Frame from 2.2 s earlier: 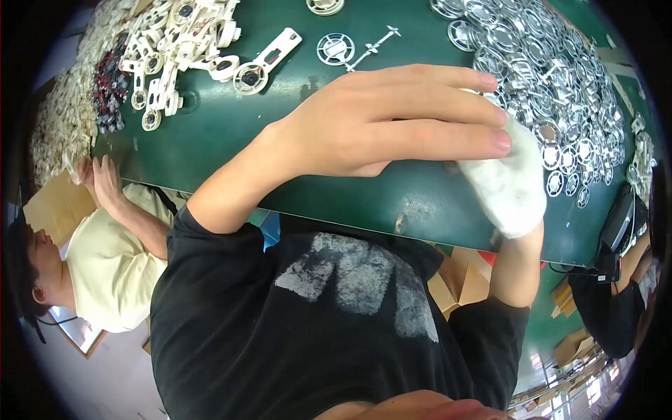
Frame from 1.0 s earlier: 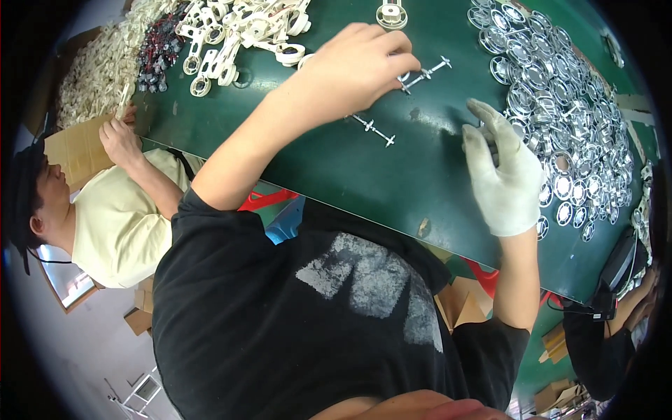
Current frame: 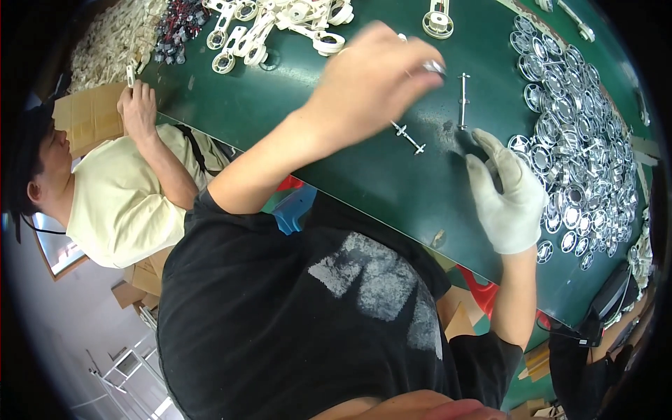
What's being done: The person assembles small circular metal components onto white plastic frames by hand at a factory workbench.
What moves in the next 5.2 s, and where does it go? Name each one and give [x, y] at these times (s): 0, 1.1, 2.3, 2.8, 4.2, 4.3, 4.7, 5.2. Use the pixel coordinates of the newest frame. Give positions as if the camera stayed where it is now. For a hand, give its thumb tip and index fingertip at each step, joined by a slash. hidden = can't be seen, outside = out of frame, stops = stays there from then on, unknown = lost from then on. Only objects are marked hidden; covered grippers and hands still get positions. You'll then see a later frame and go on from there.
round chrome grille cover: [434, 69] [490, 93] [487, 126] [491, 177] hidden hidden hidden hidden
white plastic fan frame: [402, 39] [486, 147] [508, 141] [518, 175] hidden hidden hidden hidden
white plastic fan frame: [438, 18] [438, 18] [438, 18] [438, 18] [493, 42] [559, 161] [604, 163] [591, 159]
round chrome grille cover: hidden hidden hidden hidden hidden hidden [514, 162] [511, 140]
left hand: [427, 78]/[434, 66] [476, 88]/[490, 78] [484, 153]/[502, 106] [480, 173]/[511, 153] [478, 50]/[461, 35] [546, 134]/[540, 131] [501, 170]/[518, 157] [482, 172]/[516, 167]
right hand: [471, 160]/[477, 133] [511, 150]/[506, 144] [539, 153]/[527, 141] [488, 193]/[497, 165] [525, 147]/[554, 118] [532, 151]/[567, 117] [588, 141]/[598, 135] [576, 142]/[588, 132]

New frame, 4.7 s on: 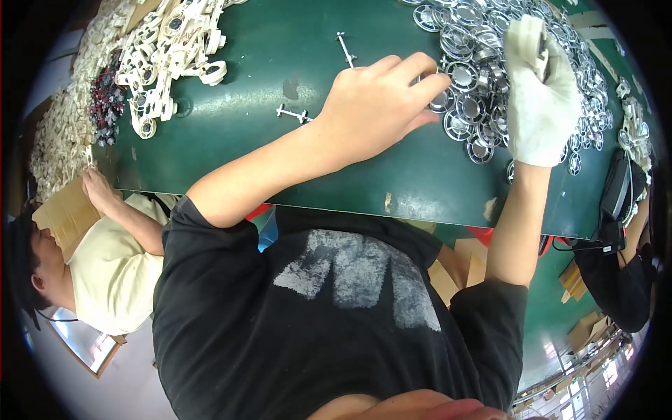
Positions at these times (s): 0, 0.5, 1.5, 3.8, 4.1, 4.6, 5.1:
white plastic fan frame: [533, 44] [512, 45] [420, 86] hidden hidden hidden hidden
round chrome grille cover: [438, 94] [424, 73] [406, 77] hidden hidden hidden hidden
white plastic fan frame: hidden hidden hidden [491, 35] [460, 53] [433, 85] [441, 106]
round chrome grille cover: hidden hidden hidden [414, 67] [398, 44] [405, 69] [421, 111]
left hand: [429, 109]/[439, 86] [409, 119]/[440, 98] [403, 104]/[408, 56] [414, 90]/[428, 44] [413, 74]/[421, 25] [405, 101]/[418, 44] [421, 138]/[436, 79]
right hand: [510, 34]/[522, 24] [495, 41]/[508, 25] [420, 102]/[428, 76] [467, 37]/[482, 26] [449, 57]/[464, 46] [416, 97]/[428, 71] [404, 124]/[407, 116]

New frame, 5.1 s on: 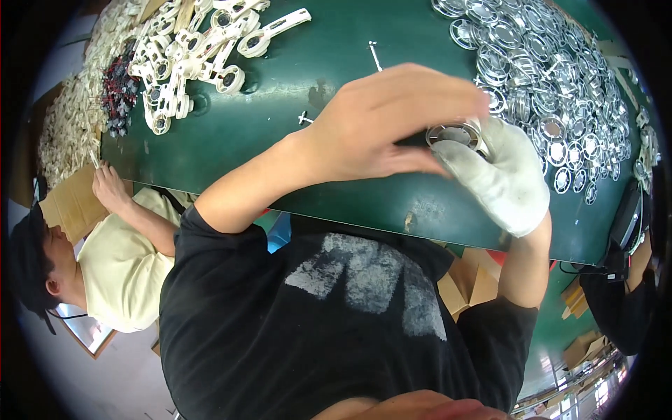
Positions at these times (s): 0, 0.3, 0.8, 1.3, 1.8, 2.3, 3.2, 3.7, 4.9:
white plastic fan frame: [474, 133] [448, 112] hidden hidden hidden hidden hidden hidden hidden
round chrome grille cover: [453, 136] [437, 115] hidden hidden hidden hidden hidden hidden hidden
white plastic fan frame: hidden hidden hidden outside [502, 91] [496, 91] [468, 118] [458, 118] hidden
round chrome grille cover: hidden hidden hidden outside outside [391, 10] [448, 101] [450, 135] hidden
white plastic fan frame: [270, 33] [270, 33] [270, 33] [270, 33] [270, 33] [270, 33] [270, 33] [270, 33] [371, 50]
left hand: [450, 164]/[473, 108] [450, 134]/[465, 101] outside outside [409, 6]/outside [399, 5]/[386, 5] [429, 132]/[462, 78] [459, 162]/[488, 104] [355, 60]/[361, 27]
right hand: [434, 149]/[436, 137] [423, 135]/[431, 116] [464, 106]/[466, 79] [453, 104]/[477, 62] [520, 92]/[515, 58] [477, 92]/[492, 61] [445, 117]/[457, 87] [432, 144]/[434, 131] [436, 111]/[442, 66]

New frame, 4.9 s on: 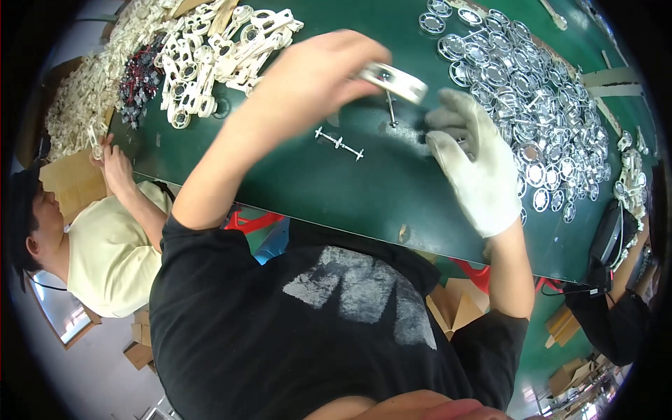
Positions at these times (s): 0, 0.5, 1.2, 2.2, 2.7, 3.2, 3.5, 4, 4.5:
white plastic fan frame: [388, 80] [509, 84] [467, 120] [451, 127] hidden hidden hidden hidden hidden
round chrome grille cover: [432, 22] [435, 21] [436, 104] [437, 131] hidden hidden hidden hidden hidden
white plastic fan frame: hidden hidden hidden hidden hidden [280, 12] [488, 107] [536, 82] [480, 135]
round chrome grille cover: hidden hidden hidden hidden hidden hidden [473, 164] [471, 163] [455, 131]
left hand: [370, 88]/[379, 61] [449, 44]/[444, 16] [442, 129]/[453, 99] [451, 143]/[467, 126] outside [260, 15]/[258, 8] [471, 102]/[467, 78] [466, 185]/[479, 148] [438, 140]/[472, 126]
right hand: [433, 135]/[441, 99] [493, 96]/[500, 89] [452, 130]/[455, 117] [430, 152]/[431, 136] [433, 148]/[435, 121] [423, 148]/[428, 113] [477, 110]/[490, 83] [518, 83]/[527, 76] [460, 128]/[470, 121]

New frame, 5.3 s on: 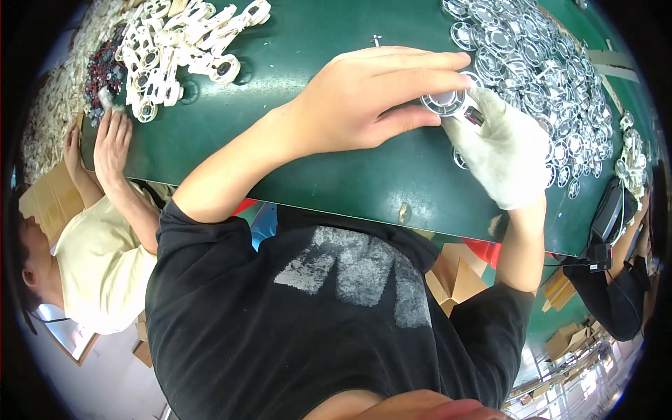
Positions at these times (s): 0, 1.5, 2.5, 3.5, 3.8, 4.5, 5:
white plastic fan frame: [466, 109] [444, 107] hidden hidden hidden hidden hidden
round chrome grille cover: [444, 96] [429, 107] hidden hidden hidden hidden hidden
white plastic fan frame: hidden hidden outside [495, 94] [552, 71] [466, 109] [465, 113]
round chrome grille cover: hidden hidden hidden [476, 159] [466, 147] [449, 93] [446, 98]
left hand: [429, 118]/[466, 83] [440, 127]/[462, 101] outside [479, 93]/[509, 55] [459, 175]/[479, 153] [431, 115]/[468, 72] [420, 111]/[473, 83]
right hand: [446, 117]/[453, 89] [426, 126]/[440, 100] [442, 111]/[451, 70] [491, 91]/[498, 61] [529, 60]/[523, 64] [454, 108]/[466, 99] [452, 114]/[462, 96]

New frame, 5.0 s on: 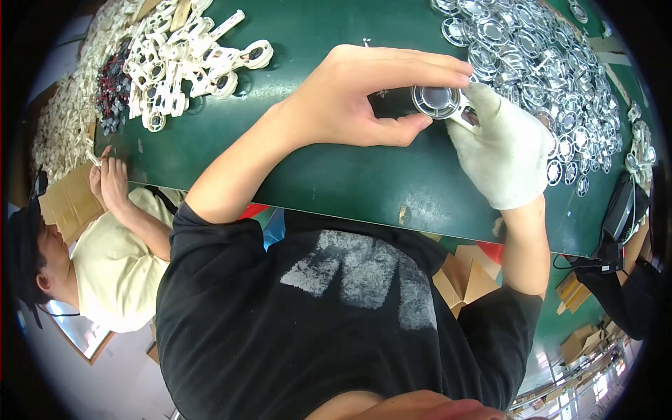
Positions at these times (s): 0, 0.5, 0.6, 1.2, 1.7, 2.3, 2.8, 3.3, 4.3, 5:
white plastic fan frame: [461, 110] [462, 109] [451, 99] outside hidden hidden hidden hidden hidden hidden
round chrome grille cover: [436, 97] [445, 114] [442, 114] outside hidden hidden hidden hidden hidden hidden
white plastic fan frame: hidden hidden hidden hidden [253, 30] [558, 63] [520, 66] [506, 78] [476, 109] [458, 87]
round chrome grille cover: hidden hidden hidden hidden hidden [461, 82] [438, 72] [430, 67] [455, 86] [447, 99]
left hand: [413, 111]/[463, 79] [420, 131]/[484, 75] [433, 126]/[471, 68] outside [268, 41]/[265, 16] [471, 99]/[464, 51] [427, 69]/[441, 54] [442, 89]/[450, 61] [466, 129]/[470, 85] [472, 120]/[481, 77]
right hand: [447, 112]/[457, 93] [425, 126]/[425, 124] [423, 125]/[425, 116] [457, 91]/[455, 66] [438, 109]/[442, 79] [532, 52]/[541, 38] [501, 60]/[510, 41] [489, 73]/[502, 54] [458, 126]/[463, 102] [442, 113]/[442, 107]

